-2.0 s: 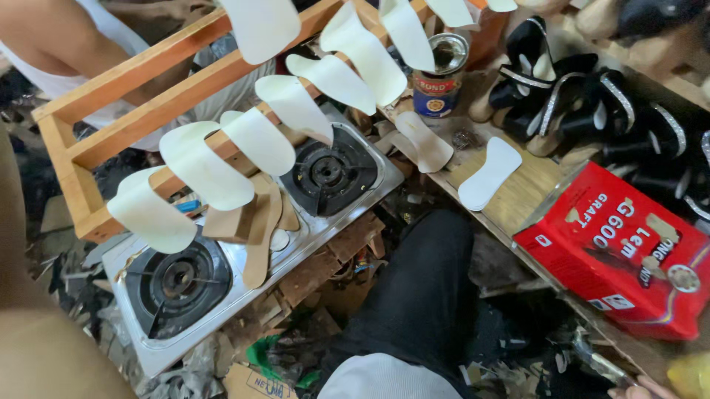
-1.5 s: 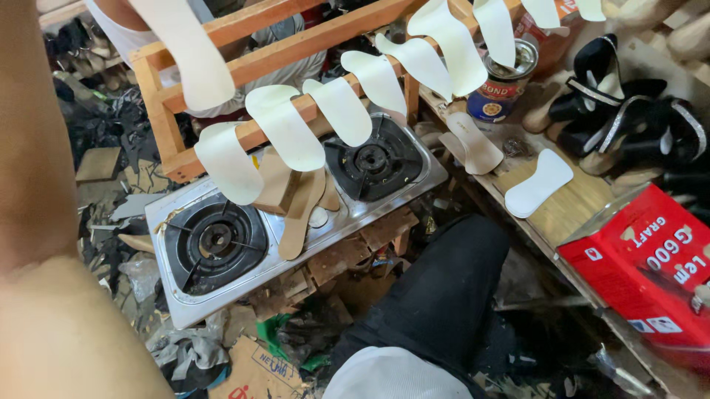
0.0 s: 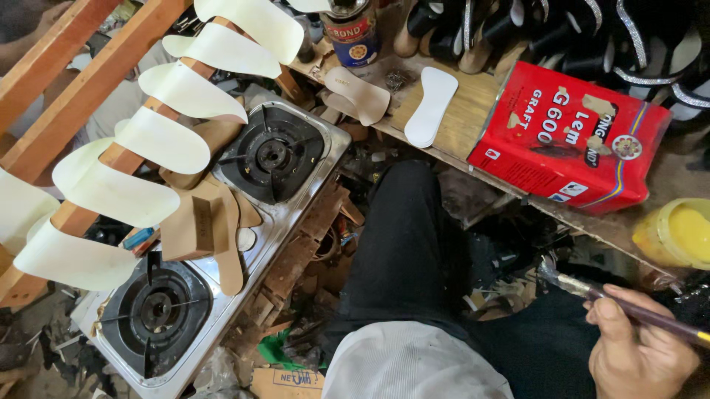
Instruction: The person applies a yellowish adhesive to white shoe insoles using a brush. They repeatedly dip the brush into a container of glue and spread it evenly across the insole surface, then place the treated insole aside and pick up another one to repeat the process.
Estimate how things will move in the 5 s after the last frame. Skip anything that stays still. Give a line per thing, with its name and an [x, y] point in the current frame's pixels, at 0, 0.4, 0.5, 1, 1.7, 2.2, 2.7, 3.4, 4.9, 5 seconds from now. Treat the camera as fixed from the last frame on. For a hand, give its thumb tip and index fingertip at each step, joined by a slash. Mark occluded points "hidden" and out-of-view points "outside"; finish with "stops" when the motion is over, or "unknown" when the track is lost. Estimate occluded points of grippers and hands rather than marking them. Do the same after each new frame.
glue brush with dark handle and yellow tip: [627, 307] [623, 298] [623, 297] [664, 261] [644, 244] [648, 261] [633, 253] [658, 108] outside outside
white shoe insole: [430, 106] [430, 106] [430, 106] [435, 109] [434, 114] [435, 117] [436, 113] [598, 114] stops
right hand: [603, 302]/[612, 300] [585, 289]/[592, 281] [587, 289]/[594, 280] [632, 251]/[642, 242] [616, 240]/[621, 229] [617, 252]/[623, 243] [605, 247]/[612, 235] [588, 172]/[648, 99] [651, 119]/outside [654, 114]/outside

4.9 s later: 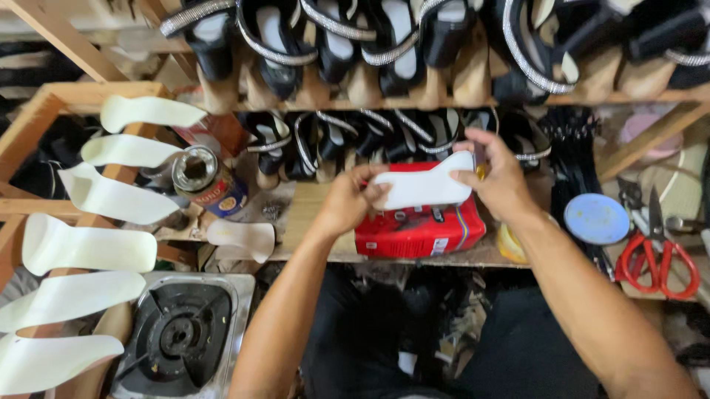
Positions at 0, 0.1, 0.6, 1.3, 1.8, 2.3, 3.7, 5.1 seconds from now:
glue brush with dark handle and yellow tip: [479, 155] [478, 152] [457, 175] [517, 184] [577, 231] [583, 227] [488, 183] [449, 190]
white shoe insole: [424, 185] [422, 182] [416, 201] [418, 205] [417, 205] [417, 205] [416, 205] [409, 206]
left hand: [389, 187]/[391, 173] [384, 183]/[386, 171] [382, 206]/[383, 188] [387, 227]/[380, 203] [392, 232]/[382, 210] [390, 227]/[381, 203] [390, 223]/[387, 217] [386, 225]/[384, 218]
right hand: [449, 175]/[463, 132] [448, 172]/[462, 129] [436, 188]/[446, 149] [502, 191]/[506, 169] [559, 230]/[560, 230] [563, 227]/[564, 227] [467, 192]/[474, 189] [440, 206]/[446, 203]

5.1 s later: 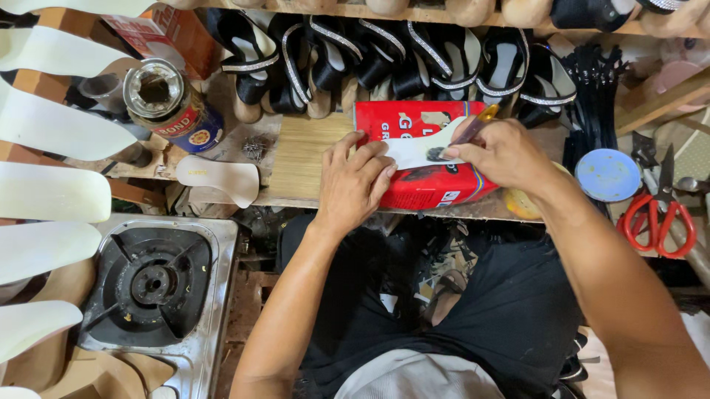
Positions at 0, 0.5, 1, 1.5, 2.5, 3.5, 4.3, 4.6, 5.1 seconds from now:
glue brush with dark handle and yellow tip: [464, 133] [525, 105] [517, 117] [612, 147] [515, 133] [419, 131] [434, 117] [418, 135] [468, 125]
left hand: [391, 170]/[389, 162] [391, 172]/[389, 162] [389, 173]/[389, 164] [389, 177]/[389, 162] [399, 172]/[394, 159] [363, 160]/[363, 138] [377, 164]/[357, 111] [365, 163]/[348, 119] [381, 153]/[385, 128]
right hand: [452, 151]/[458, 147] [493, 119]/[504, 114] [476, 136]/[478, 136] [578, 151]/[581, 150] [495, 142]/[497, 136] [407, 149]/[410, 145] [420, 129]/[423, 123] [409, 153]/[408, 147] [459, 144]/[476, 135]

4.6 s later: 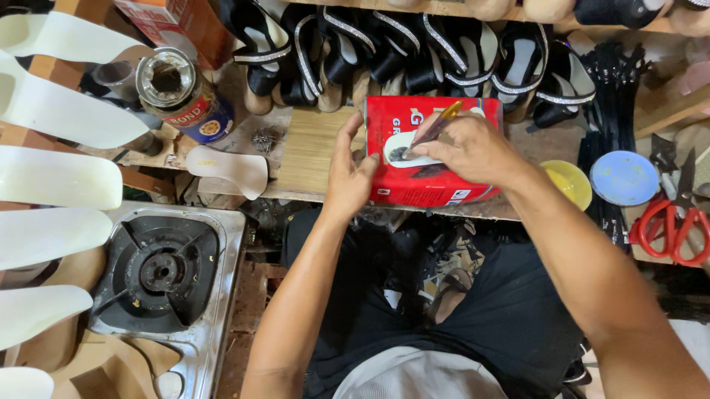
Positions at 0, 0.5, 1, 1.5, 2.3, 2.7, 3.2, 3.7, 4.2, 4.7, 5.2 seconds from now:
glue brush with dark handle and yellow tip: [430, 131] [482, 123] [484, 128] [512, 102] [516, 116] [461, 107] [499, 119] [506, 123] [573, 94] [527, 102] [560, 123]
white shoe insole: [422, 146] [436, 143] [443, 140] [450, 136] [460, 135] [449, 139] [450, 136] [464, 130] [465, 125] [461, 129] [452, 127]
left hand: [375, 158]/[359, 113] [391, 149]/[397, 123] [404, 142]/[410, 129] [392, 149]/[403, 123] [417, 142]/[417, 127] [418, 138]/[412, 114] [421, 138]/[412, 122] [438, 132]/[441, 96] [419, 132]/[413, 103] [420, 135]/[415, 110] [416, 129]/[413, 104]
right hand: [421, 150]/[420, 143] [471, 141]/[490, 133] [473, 146]/[487, 138] [492, 120]/[509, 119] [502, 133]/[523, 131] [455, 119]/[462, 113] [484, 132]/[495, 124] [491, 132]/[498, 129] [545, 96]/[554, 94] [507, 112]/[516, 108] [532, 127]/[537, 122]

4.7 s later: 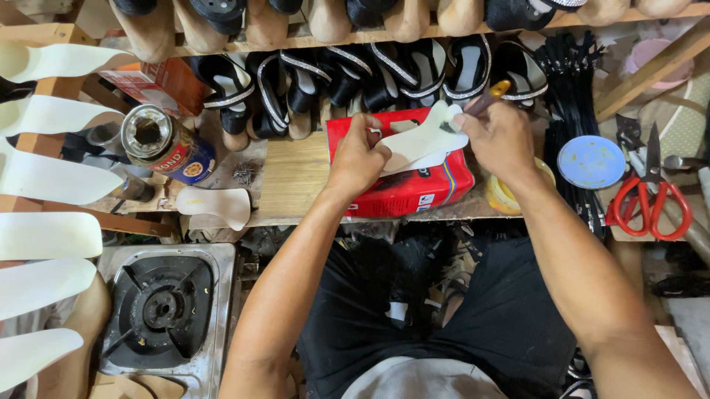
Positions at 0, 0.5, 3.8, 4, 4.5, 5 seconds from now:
glue brush with dark handle and yellow tip: [477, 105] [507, 121] [540, 229] [596, 191] [549, 167] [575, 177]
white shoe insole: [427, 158] [427, 158] [427, 158] [427, 158] [431, 143] [439, 139]
right hand: [460, 117]/[469, 112] [482, 128]/[487, 122] [517, 235]/[518, 227] [562, 193]/[568, 189] [531, 174]/[543, 169] [557, 186]/[568, 178]

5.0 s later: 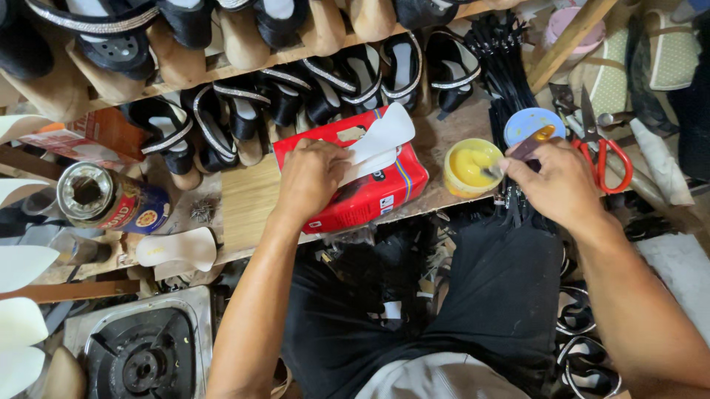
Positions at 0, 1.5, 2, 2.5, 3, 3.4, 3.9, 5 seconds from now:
glue brush with dark handle and yellow tip: [519, 151] [419, 105] [426, 93] [396, 115] [377, 142] [415, 115] [504, 119] [408, 127]
white shoe insole: [374, 144] [354, 158] [355, 157] [347, 162] [342, 163] [349, 161] stops
left hand: [344, 167]/[347, 154] [325, 190]/[328, 176] [337, 188]/[329, 177] [320, 192]/[320, 180] [314, 192]/[312, 182] [314, 192]/[312, 182] [312, 193]/[312, 180] [322, 188]/[319, 176]
right hand: [505, 162]/[514, 153] [398, 111]/[403, 110] [406, 108]/[413, 107] [381, 128]/[383, 127] [373, 158]/[377, 151] [402, 130]/[403, 127] [481, 132]/[485, 127] [391, 136]/[395, 133]

